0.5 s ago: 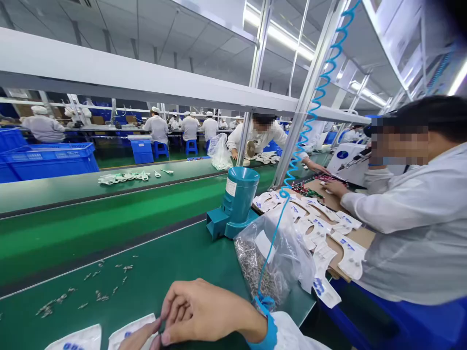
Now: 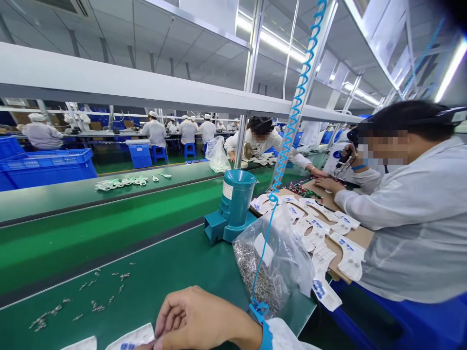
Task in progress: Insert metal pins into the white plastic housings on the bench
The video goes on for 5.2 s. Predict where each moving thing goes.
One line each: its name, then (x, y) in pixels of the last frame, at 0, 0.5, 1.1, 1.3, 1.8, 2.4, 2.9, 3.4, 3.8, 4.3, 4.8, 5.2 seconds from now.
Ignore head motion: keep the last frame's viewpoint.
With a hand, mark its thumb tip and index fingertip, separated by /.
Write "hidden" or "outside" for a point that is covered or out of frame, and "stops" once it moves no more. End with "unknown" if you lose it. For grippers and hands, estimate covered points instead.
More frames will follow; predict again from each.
white plastic housing with blue print: (133, 341) outside outside outside outside outside outside outside outside (119, 280) (142, 215) (154, 225)
right hand: outside/(157, 340) outside outside outside outside outside outside outside (167, 268)/(171, 272) (169, 268)/(170, 274) (169, 267)/(165, 272) (134, 290)/(122, 283)

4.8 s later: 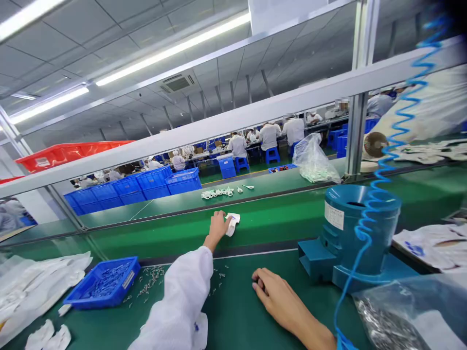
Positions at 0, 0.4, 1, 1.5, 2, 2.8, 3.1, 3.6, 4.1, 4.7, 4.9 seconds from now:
white plastic housing with blue print: (232, 224) (242, 239) stops
white plastic housing with blue print: (200, 331) (200, 331) (218, 349) outside outside outside outside outside outside stops
small tangle of metal pins: hidden hidden hidden hidden hidden hidden hidden hidden (234, 297) (243, 291) (242, 290)
left hand: (235, 218)/(230, 212) (182, 327)/(186, 313) outside outside/(220, 340) outside/(220, 333) outside/(227, 337) outside/(225, 333) outside/(224, 334) (229, 318)/(232, 297) (240, 293)/(239, 291) (241, 295)/(241, 294)
right hand: (259, 282)/(255, 285) (229, 288)/(221, 277) (241, 295)/(233, 286) (220, 348)/(222, 340) outside outside outside (231, 292)/(229, 289) (235, 308)/(232, 288) (243, 294)/(241, 279) (241, 295)/(239, 288)

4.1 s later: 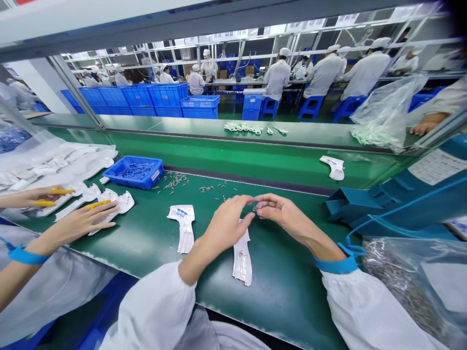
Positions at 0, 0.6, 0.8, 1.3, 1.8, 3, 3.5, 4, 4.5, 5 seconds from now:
small tangle of metal pins: (255, 206) (264, 205) (263, 204) (263, 203) (259, 201) (263, 202) (262, 199) (258, 208) stops
left hand: (252, 217)/(257, 205) (264, 204)/(262, 203) (265, 206)/(263, 205) (260, 201)/(265, 197) (260, 201)/(262, 191) (265, 202)/(263, 202) (259, 196)/(261, 200) (248, 206)/(254, 203) (253, 210)/(254, 207) (255, 204)/(255, 205)
right hand: (258, 212)/(254, 200) (268, 205)/(263, 196) (264, 206)/(259, 202) (263, 204)/(262, 207) (260, 204)/(260, 202) (262, 202)/(261, 203) (266, 200)/(263, 201) (266, 210)/(262, 202) (261, 209)/(256, 207) (260, 207)/(258, 207)

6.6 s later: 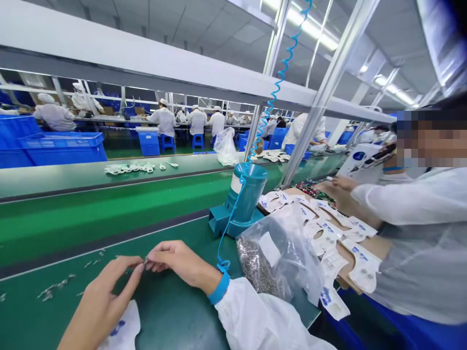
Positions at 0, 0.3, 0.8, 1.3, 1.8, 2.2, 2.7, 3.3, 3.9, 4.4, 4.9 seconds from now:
small tangle of metal pins: (145, 262) (145, 263) (146, 264) (146, 262) (142, 267) (145, 268) (144, 274) (149, 274) (143, 279) (146, 272) (145, 277)
left hand: (142, 273)/(141, 263) (142, 273)/(141, 264) (141, 272)/(142, 265) (141, 273)/(141, 263) (141, 270)/(141, 262) (139, 273)/(145, 270) (137, 272)/(141, 286) (143, 280)/(148, 275) (138, 271)/(138, 295) (141, 279)/(148, 268) (139, 277)/(140, 296)
right hand: (145, 257)/(147, 261) (147, 257)/(147, 264) (148, 262)/(149, 265) (143, 269)/(148, 265) (148, 266)/(148, 271) (148, 269)/(148, 275) (148, 279)/(148, 287) (151, 273)/(152, 279) (146, 284)/(148, 294) (151, 274)/(149, 282) (149, 281)/(151, 292)

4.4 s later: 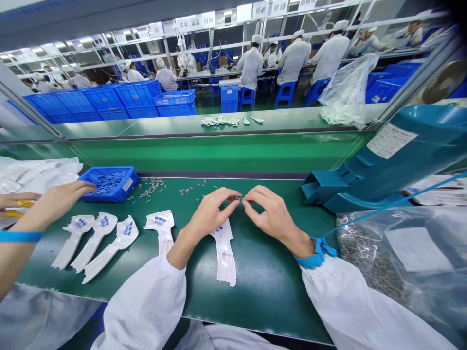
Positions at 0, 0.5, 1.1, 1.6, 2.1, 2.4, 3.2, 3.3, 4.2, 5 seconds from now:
small tangle of metal pins: (242, 199) (240, 202) (242, 197) (240, 201) (306, 142) hidden hidden hidden hidden hidden
left hand: (238, 202)/(242, 197) (238, 200)/(236, 213) (240, 200)/(242, 194) (239, 197)/(240, 206) (228, 186)/(222, 206) (214, 180)/(214, 181) (205, 195)/(211, 226) (209, 215)/(208, 242) (229, 264)/(225, 243) unknown
right hand: (246, 202)/(244, 207) (244, 206)/(244, 215) (246, 199)/(247, 203) (246, 202)/(245, 210) (316, 151)/(313, 160) unknown

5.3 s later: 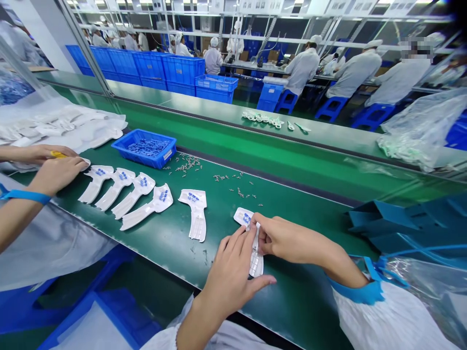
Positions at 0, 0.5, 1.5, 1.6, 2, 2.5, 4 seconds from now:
white plastic housing with blue print: (254, 241) (255, 241) (309, 158) (307, 150) (328, 158) stops
white plastic housing with blue print: (197, 211) (197, 211) hidden hidden hidden (208, 215) (248, 235)
left hand: (279, 283)/(261, 229) (275, 281)/(260, 228) (282, 158)/(273, 153) (286, 152)/(278, 146) (283, 152)/(276, 147) (223, 234)/(218, 209) (275, 271)/(244, 213)
right hand: (261, 246)/(258, 238) (263, 248)/(261, 237) (281, 210)/(274, 210) (282, 211)/(276, 211) (285, 213)/(279, 216) (276, 224)/(271, 228) (257, 206)/(254, 201)

